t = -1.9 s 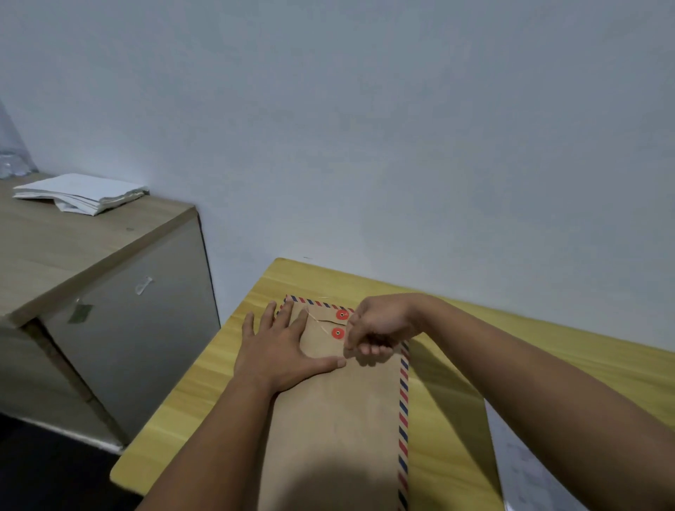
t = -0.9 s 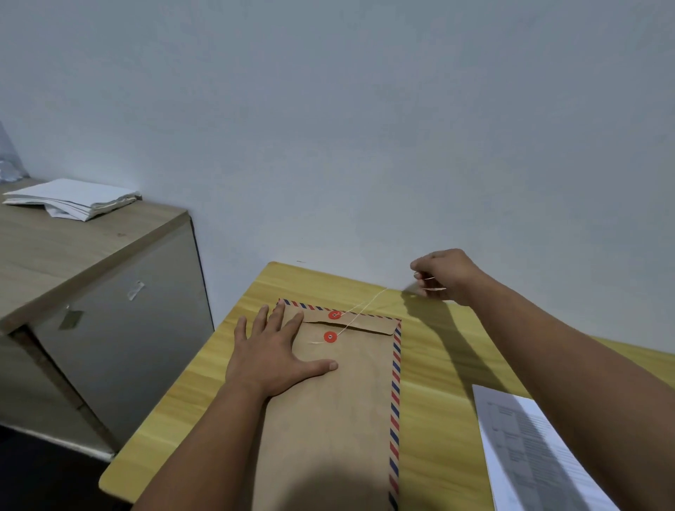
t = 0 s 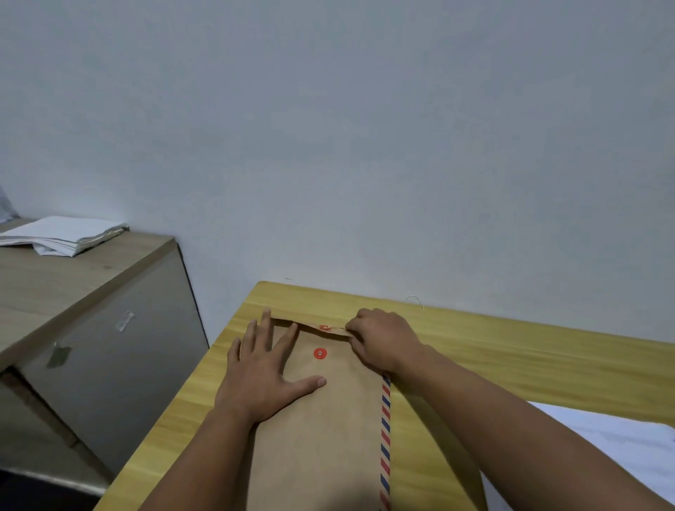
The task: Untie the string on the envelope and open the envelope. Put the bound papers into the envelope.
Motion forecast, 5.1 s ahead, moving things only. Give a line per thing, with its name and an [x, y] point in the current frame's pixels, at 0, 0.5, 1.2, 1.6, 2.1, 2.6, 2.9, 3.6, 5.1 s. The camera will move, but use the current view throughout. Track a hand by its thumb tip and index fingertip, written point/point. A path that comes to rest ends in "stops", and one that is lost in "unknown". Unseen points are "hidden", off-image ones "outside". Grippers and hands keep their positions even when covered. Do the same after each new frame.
brown envelope with striped border: [320, 417] [324, 407] [390, 489] [346, 471] [336, 442] [341, 433] [340, 424] [346, 430] [384, 446]
bound white printed papers: [585, 464] [585, 464] [585, 464] [585, 464] [585, 464] [580, 492] [580, 494] [573, 499] [575, 405]
left hand: [323, 376]/[295, 319] [406, 346]/[363, 321] [521, 436]/[458, 369] [465, 436]/[463, 415] [436, 426]/[431, 390] [440, 424]/[438, 404] [439, 425]/[437, 399] [450, 443]/[443, 405] [495, 437]/[486, 406]
right hand: [348, 333]/[349, 332] [429, 328]/[439, 351] [534, 416]/[508, 423] [540, 446]/[527, 417] outside outside outside outside outside/[661, 366]

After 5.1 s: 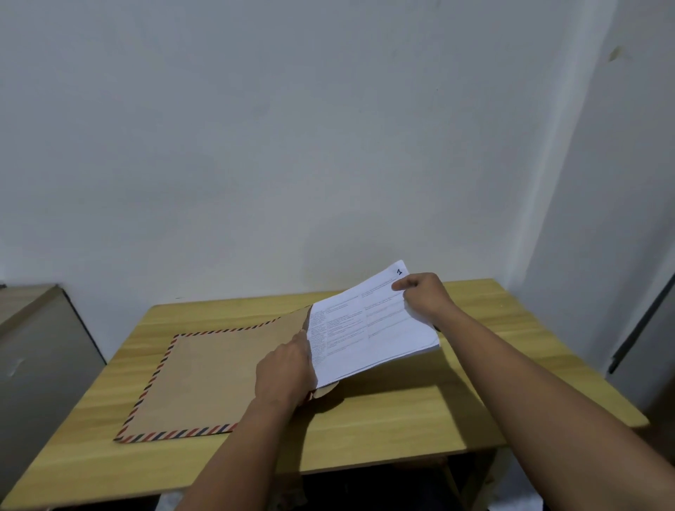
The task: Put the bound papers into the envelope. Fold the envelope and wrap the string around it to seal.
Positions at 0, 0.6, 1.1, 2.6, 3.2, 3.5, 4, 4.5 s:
brown envelope with striped border: [227, 376] [229, 372] [234, 367] [337, 376] [348, 385] stops
bound white printed papers: [367, 328] [328, 341] [312, 320] hidden hidden hidden hidden hidden
left hand: [306, 356]/[304, 340] [296, 350]/[297, 334] [305, 345]/[304, 310] [326, 345]/[316, 313] [334, 346]/[316, 324] [336, 346]/[314, 334] [333, 343]/[312, 324] [333, 342]/[312, 321]
right hand: [417, 295]/[396, 290] [361, 325]/[351, 325] [320, 335]/[308, 338] [338, 330]/[339, 328] [353, 330]/[353, 328] [355, 329]/[358, 331] [348, 331]/[352, 327] [351, 321]/[354, 322]

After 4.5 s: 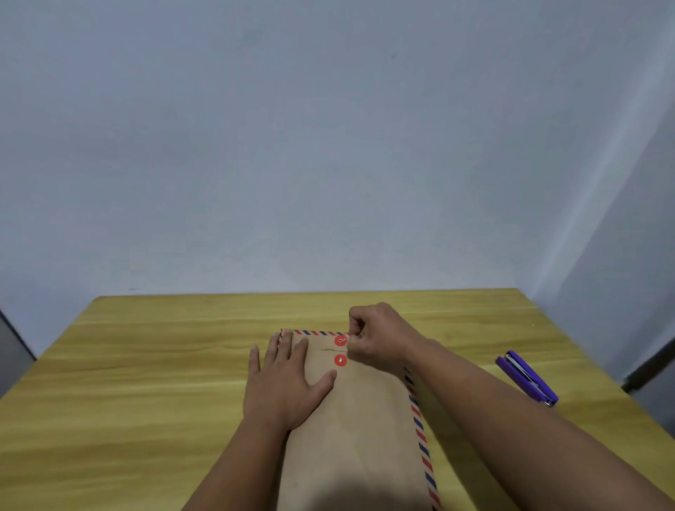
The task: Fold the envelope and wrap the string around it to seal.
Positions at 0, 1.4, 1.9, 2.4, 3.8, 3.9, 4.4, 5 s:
right hand: [357, 340]/[361, 342] [353, 328]/[354, 328] [349, 337]/[350, 341] [359, 315]/[368, 319] [344, 346]/[347, 342] [344, 342]/[349, 339] [341, 338]/[340, 341] [349, 307]/[345, 306]

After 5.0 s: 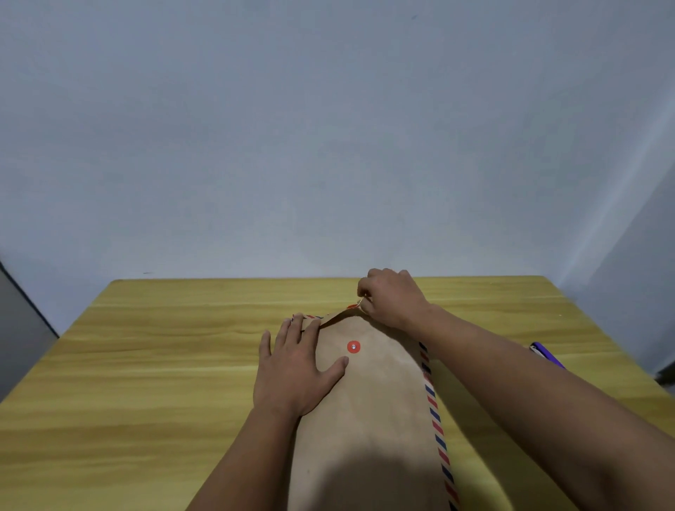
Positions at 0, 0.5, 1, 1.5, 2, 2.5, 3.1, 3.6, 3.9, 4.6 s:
brown envelope with striped border: [365, 415] [363, 417] [359, 424] [360, 435] stops
left hand: [344, 354]/[318, 315] [345, 355]/[337, 341] [336, 357]/[326, 325] [331, 368]/[323, 340] [330, 366]/[320, 345] [330, 365]/[320, 344] [316, 356]/[320, 337] [333, 374]/[315, 337] [337, 380]/[314, 333] [345, 392]/[317, 334]
right hand: [363, 294]/[359, 292] [353, 303]/[363, 311] [406, 261]/[402, 266] [437, 248]/[440, 257] [392, 334]/[402, 348] [398, 376]/[398, 382] [369, 377]/[366, 389] [360, 373]/[363, 381] [342, 365]/[349, 369] [362, 324]/[359, 328]

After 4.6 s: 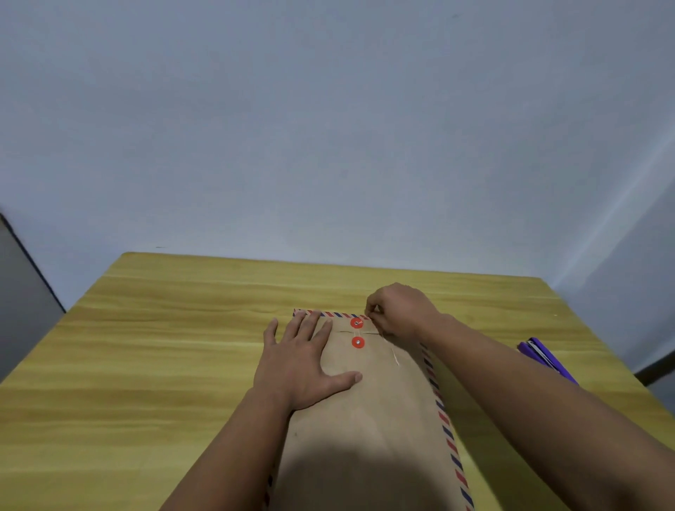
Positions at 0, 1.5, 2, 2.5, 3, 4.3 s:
brown envelope with striped border: [363, 414] [363, 414] [363, 414] [363, 414] [363, 414] [396, 324]
left hand: [359, 371]/[330, 317] [368, 389]/[330, 316] [367, 389]/[329, 316] [369, 389]/[330, 315] [367, 389]/[329, 315] [450, 326]/[457, 282]
right hand: [373, 311]/[370, 315] [373, 352]/[375, 355] [352, 308]/[350, 312] [374, 362]/[378, 364] [345, 317]/[345, 322] [457, 239]/[460, 255]

